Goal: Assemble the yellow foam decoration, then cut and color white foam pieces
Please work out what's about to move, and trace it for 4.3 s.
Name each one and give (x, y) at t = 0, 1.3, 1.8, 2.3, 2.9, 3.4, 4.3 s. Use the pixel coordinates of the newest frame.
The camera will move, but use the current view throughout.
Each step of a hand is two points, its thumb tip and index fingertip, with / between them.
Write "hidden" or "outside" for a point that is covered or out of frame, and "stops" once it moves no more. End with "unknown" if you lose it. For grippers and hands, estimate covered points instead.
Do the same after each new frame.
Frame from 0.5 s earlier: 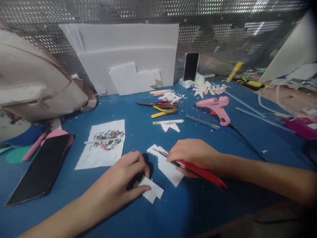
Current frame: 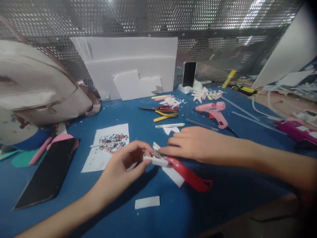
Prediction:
white foam strip: (156, 161) (143, 160) (143, 157) (143, 158) (143, 159) (145, 162) (149, 153)
left hand: (151, 159)/(152, 157) (142, 156)/(136, 141) (141, 155)/(135, 142) (141, 156)/(136, 142) (141, 155)/(136, 143) (141, 159)/(139, 148) (142, 159)/(151, 160)
right hand: (176, 151)/(163, 153) (148, 147)/(148, 149) (152, 150)/(151, 152) (149, 150)/(147, 152) (151, 153)/(151, 153) (155, 122)/(156, 124) (163, 113)/(164, 116)

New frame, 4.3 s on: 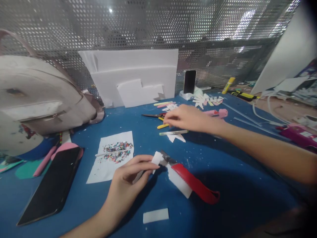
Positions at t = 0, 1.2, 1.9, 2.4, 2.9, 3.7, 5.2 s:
red utility knife: (189, 179) (191, 149) (202, 144) (221, 134) (228, 178) (219, 181) (217, 197)
notched white foam sheet: (177, 180) (177, 180) (177, 180) (177, 180) (177, 180) (174, 165) (174, 166)
white foam strip: (156, 161) (155, 188) (155, 188) (155, 188) hidden hidden hidden
left hand: (150, 169)/(159, 170) (155, 163)/(167, 158) (162, 157)/(167, 161) (156, 156)/(165, 153) (178, 214)/(181, 191) (171, 207)/(173, 177) (177, 215)/(176, 183)
right hand: (168, 120)/(168, 124) (189, 145)/(178, 132) (195, 135)/(187, 137) (198, 141)/(197, 132) (197, 177)/(188, 171) (198, 180)/(189, 177) (200, 192)/(208, 204)

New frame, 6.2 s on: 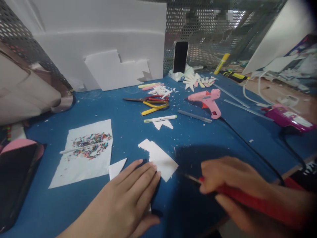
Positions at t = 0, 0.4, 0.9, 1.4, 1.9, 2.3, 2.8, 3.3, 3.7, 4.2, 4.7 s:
red utility knife: (245, 200) (223, 168) (253, 199) (217, 161) (222, 170) (217, 174) (220, 171) (231, 149) (198, 157) (188, 161) (199, 132)
notched white foam sheet: (161, 159) (160, 159) (168, 162) (167, 164) (168, 164) (168, 163) (168, 163) (169, 163) (167, 165) (166, 165) (164, 142)
left hand: (165, 215)/(162, 177) (173, 235)/(175, 187) (162, 211)/(165, 178) (167, 219)/(165, 177) (169, 234)/(166, 174) (170, 233)/(166, 173) (171, 230)/(165, 172) (172, 232)/(165, 174) (161, 168)/(153, 158) (158, 164)/(155, 159) (159, 152)/(152, 147)
right hand: (211, 188)/(205, 192) (187, 160)/(182, 155) (201, 193)/(192, 191) (181, 160)/(175, 158) (182, 161)/(180, 165) (184, 165)/(179, 168) (184, 162)/(179, 164) (183, 150)/(183, 154) (179, 166)/(171, 148) (178, 159)/(171, 147) (175, 138)/(181, 116)

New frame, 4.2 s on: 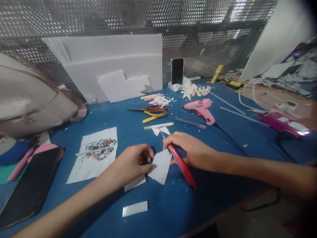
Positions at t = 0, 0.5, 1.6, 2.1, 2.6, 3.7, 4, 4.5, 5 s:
red utility knife: (180, 163) (186, 137) (187, 137) (185, 142) (171, 148) (162, 150) (159, 145) (159, 90) (161, 97)
notched white foam sheet: (160, 166) (157, 145) (161, 144) (162, 160) stops
white foam strip: hidden hidden (141, 154) (137, 159) (140, 160) (139, 167) (134, 173) (120, 184) (101, 206)
left hand: (155, 166)/(152, 161) (153, 154)/(149, 150) (142, 157)/(140, 159) (142, 157)/(140, 157) (144, 162)/(141, 163) (140, 168)/(139, 171) (133, 178)/(133, 181) (122, 179)/(128, 174) (102, 198)/(113, 190)
right hand: (172, 161)/(166, 150) (166, 142)/(172, 124) (163, 148)/(162, 135) (160, 139)/(161, 135) (147, 155)/(151, 142) (149, 168)/(141, 149) (145, 162)/(139, 145) (155, 89)/(157, 86) (161, 93)/(156, 89)

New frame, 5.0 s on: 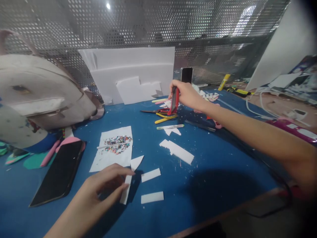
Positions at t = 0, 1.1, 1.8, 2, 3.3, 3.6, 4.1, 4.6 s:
red utility knife: (175, 100) (169, 192) (176, 184) (176, 182) (185, 176) (174, 179) (161, 184) (161, 180)
white foam strip: (153, 197) (153, 197) (159, 194) (157, 196) (157, 192) stops
white foam strip: (151, 175) (151, 175) (151, 175) (151, 175) (169, 181) (168, 188) stops
white foam strip: (126, 189) (130, 197) (143, 192) (150, 194) (147, 183) (146, 184) (144, 185) (141, 188)
triangular white foam piece: (136, 163) (136, 163) (136, 163) (136, 163) (136, 163) (136, 163) (136, 166) (133, 175)
left hand: (127, 183)/(135, 177) (122, 218)/(133, 181) (138, 203)/(143, 180) (147, 203)/(151, 179) (149, 198)/(146, 174) (145, 203)/(143, 173) (135, 176)/(138, 161) (133, 200)/(140, 167)
right hand: (175, 97)/(171, 93) (160, 201)/(159, 189) (168, 179)/(165, 183) (164, 182)/(164, 182) (173, 184)/(174, 176) (163, 192)/(165, 179) (154, 195)/(154, 182) (159, 196)/(158, 188)

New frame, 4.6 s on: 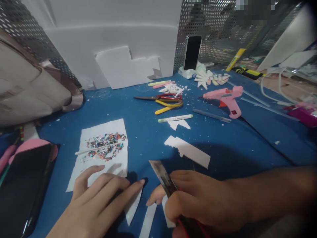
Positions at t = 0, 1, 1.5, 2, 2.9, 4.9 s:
red utility knife: (176, 205) (175, 195) (183, 196) (183, 201) (189, 190) (233, 164)
white foam strip: (167, 213) (162, 186) (167, 192) stops
white foam strip: (148, 221) (153, 199) (153, 201) (153, 200) (157, 199) (157, 199)
triangular white foam piece: (133, 206) (142, 205) (138, 211) (141, 214) (140, 210) (141, 206)
left hand: (135, 236)/(142, 183) (164, 233)/(142, 194) (143, 216)/(141, 195) (138, 211)/(148, 197) (133, 208)/(148, 193) (143, 206)/(150, 187)
right hand: (176, 233)/(176, 225) (163, 214)/(157, 189) (171, 208)/(169, 195) (174, 215)/(172, 207) (174, 212)/(175, 184) (212, 165)/(215, 149)

